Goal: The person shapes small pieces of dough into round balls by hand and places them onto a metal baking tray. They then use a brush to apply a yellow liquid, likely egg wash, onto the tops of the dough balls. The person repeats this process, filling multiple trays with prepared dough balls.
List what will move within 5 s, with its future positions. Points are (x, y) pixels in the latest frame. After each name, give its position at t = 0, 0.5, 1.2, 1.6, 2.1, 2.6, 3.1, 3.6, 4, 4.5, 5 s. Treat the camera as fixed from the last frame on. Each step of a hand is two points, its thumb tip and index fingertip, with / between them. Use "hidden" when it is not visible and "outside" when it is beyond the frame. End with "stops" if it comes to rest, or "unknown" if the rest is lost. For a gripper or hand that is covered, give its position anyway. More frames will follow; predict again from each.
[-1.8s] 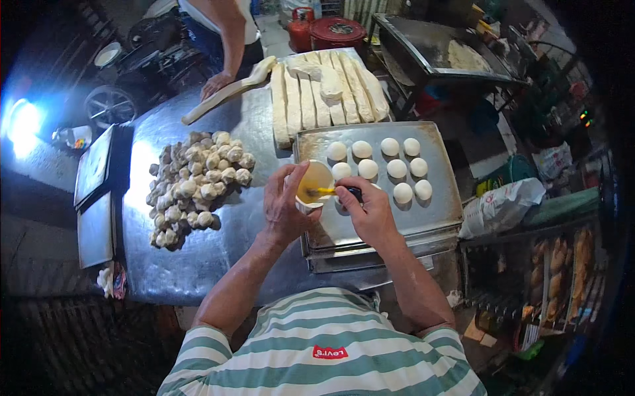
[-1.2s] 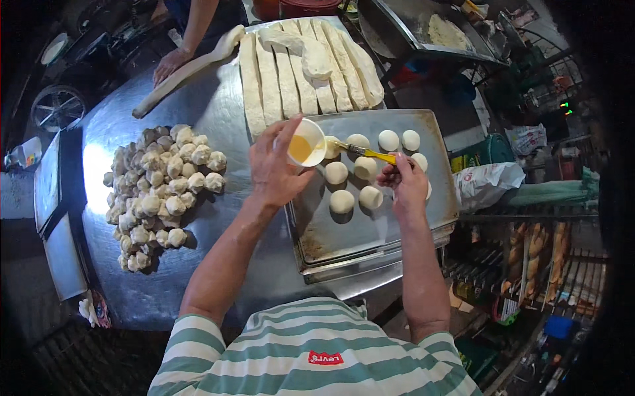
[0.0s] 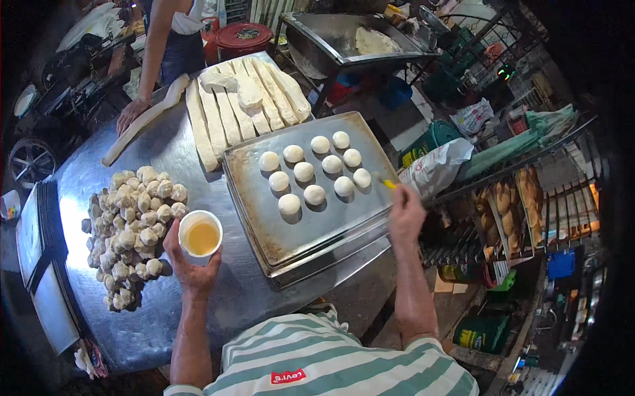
plastic cup of egg wash: (200, 236) (135, 281) (78, 303) stops
yellow pastry brush: (389, 185) (145, 282) hidden hidden hidden hidden hidden (73, 297) stops
metal baking tray with twelve dough balls: (310, 181) (310, 181) (310, 181) (313, 180) (318, 198) (305, 238) outside hidden hidden hidden hidden
left hand: (215, 248)/(176, 223) (157, 285)/(113, 286) (93, 308)/(81, 322) (246, 239)/(238, 228) (220, 228)/(214, 222) (244, 290)/(239, 284) outside unknown
right hand: (390, 193)/(391, 190) (215, 270)/(193, 246) (387, 194)/(394, 182) (392, 189)/(394, 184) (395, 221)/(391, 223) (383, 204)/(382, 200) (174, 195)/(162, 194) (172, 372)/(167, 369) (165, 366)/(167, 366) (174, 374)/(172, 367) (193, 349)/(191, 341)

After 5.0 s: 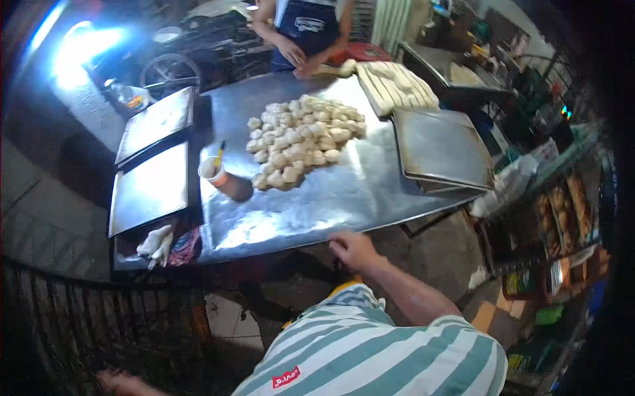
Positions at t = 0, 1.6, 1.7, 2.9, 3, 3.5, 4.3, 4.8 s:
left hand: (85, 352)/(78, 354) (316, 213)/(318, 202) (322, 210)/(324, 198) (317, 207)/(320, 196) (329, 215)/(333, 204) (328, 204)/(331, 192) (328, 206)/(328, 196) (328, 191)/(325, 178)
right hand: (334, 243)/(334, 237) (375, 193)/(372, 189) (371, 191)/(367, 187) (377, 183)/(373, 178) (376, 194)/(370, 189) (369, 192)/(363, 184) (374, 191)/(369, 186) (371, 187)/(367, 182)

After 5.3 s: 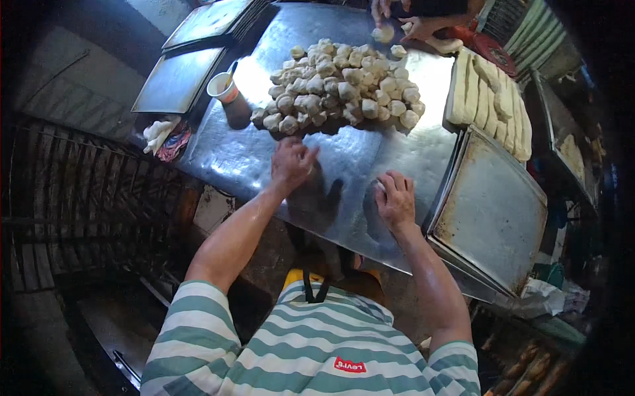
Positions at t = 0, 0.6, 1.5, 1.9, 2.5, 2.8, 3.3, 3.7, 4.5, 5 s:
small dough ball: hidden (316, 177) (423, 162) (495, 175) (494, 169) stops
small dough ball: (381, 186) (392, 192) (467, 190) (500, 186) (509, 181) stops
small dough ball: hidden hidden hidden hidden (407, 137) (308, 170) hidden hidden hidden hidden
left hand: (319, 153)/(310, 145) (331, 153)/(318, 129) (409, 168)/(408, 157) (483, 176)/(484, 168) (403, 146)/(405, 129) (317, 178)/(316, 159) (291, 194)/(296, 187) (296, 170)/(305, 164) (300, 147)/(314, 137) (298, 153)/(307, 144)
right hand: (381, 190)/(383, 179) (390, 159)/(398, 153) (459, 196)/(465, 187) (497, 188)/(500, 181) (437, 122)/(438, 117) (409, 158)/(416, 145) (370, 209)/(373, 195) (387, 201)/(387, 192) (387, 173)/(389, 166) (384, 184)/(387, 174)

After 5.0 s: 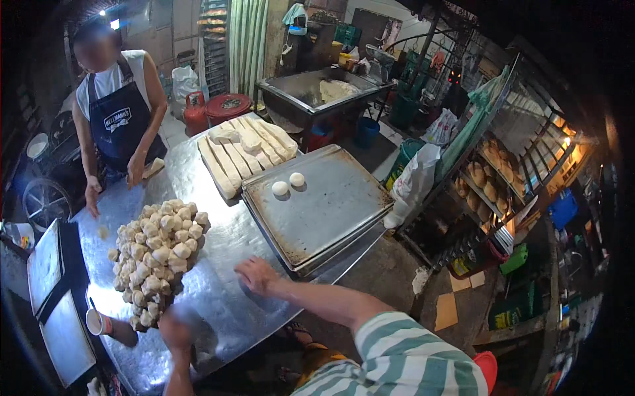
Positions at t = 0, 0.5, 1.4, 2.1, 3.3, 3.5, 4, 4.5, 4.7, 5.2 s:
small dough ball: hidden hidden hidden (198, 324) (245, 264) (294, 209) (295, 209) (295, 205) stops
small dough ball: hidden hidden hidden (244, 277) (273, 245) (310, 203) (311, 203) (310, 201) (312, 199) (309, 194)
left hand: (181, 323)/(178, 311) (194, 330)/(191, 317) (197, 304)/(193, 291) (186, 298)/(163, 288) (248, 270)/(238, 265) (291, 216)/(284, 212) (286, 198)/(277, 189) (295, 214)/(290, 206) (287, 214)/(284, 207) (221, 279)/(207, 267)
right hand: (242, 280)/(236, 274) (243, 295)/(236, 288) (231, 278)/(225, 274) (240, 279)/(236, 271) (279, 247)/(276, 236) (310, 205)/(309, 196) (302, 190)/(300, 178) (313, 205)/(310, 192) (315, 205)/(310, 197) (210, 222)/(210, 216)

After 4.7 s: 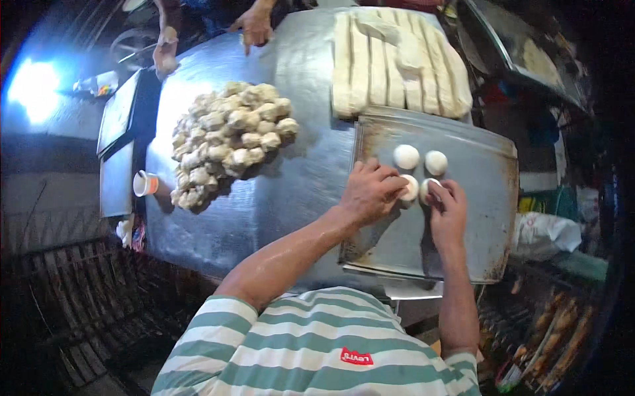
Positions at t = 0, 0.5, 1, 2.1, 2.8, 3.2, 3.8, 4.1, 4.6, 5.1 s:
small dough ball: hidden (270, 196) hidden hidden hidden hidden hidden hidden (233, 230) (247, 235)
small dough ball: hidden (294, 127) hidden hidden hidden hidden hidden hidden (295, 218) (307, 220)
left hand: (389, 186)/(390, 177) (269, 207)/(260, 189) (226, 219)/(229, 204) (236, 224)/(244, 214) (230, 224)/(235, 214) (233, 225)/(237, 216) (240, 211)/(242, 200) (247, 219)/(249, 209) (232, 211)/(226, 208) (242, 205)/(225, 190)
right hand: (429, 198)/(431, 184) (293, 134)/(298, 124) (283, 216)/(280, 208) (281, 224)/(277, 219) (280, 225)/(277, 218) (282, 221)/(278, 215) (286, 201)/(280, 192) (282, 205)/(279, 198) (285, 223)/(288, 216) (288, 187)/(298, 184)

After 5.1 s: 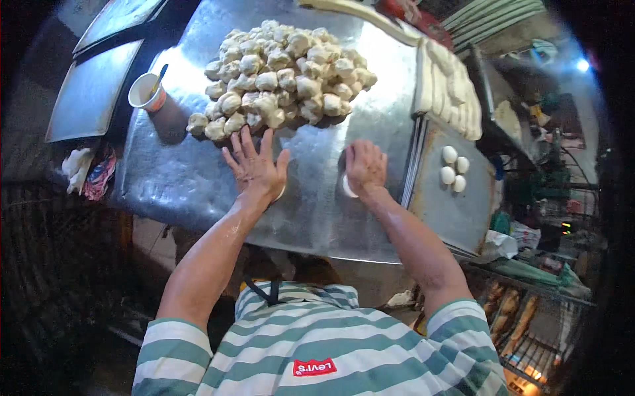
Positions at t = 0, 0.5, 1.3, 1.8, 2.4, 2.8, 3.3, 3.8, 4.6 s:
small dough ball: (279, 190) (268, 186) (430, 193) (435, 194) (440, 194) stops
small dough ball: (351, 185) (349, 188) (443, 198) (453, 201) stops
small dough ball: hidden hidden hidden (322, 103) (247, 172) hidden hidden hidden hidden
left hand: (283, 153)/(266, 130) (264, 166)/(254, 151) (425, 191)/(420, 180) (339, 124)/(334, 108) (258, 172)/(257, 158) (263, 169)/(271, 162) (262, 157)/(270, 147) (259, 163)/(268, 150) (266, 157)/(274, 148)
right hand: (348, 148)/(353, 149) (349, 151)/(353, 144) (444, 199)/(449, 190) (431, 177)/(434, 172) (347, 101)/(351, 92) (336, 154)/(336, 148) (354, 163)/(354, 158) (348, 167)/(346, 158) (344, 163)/(343, 154)

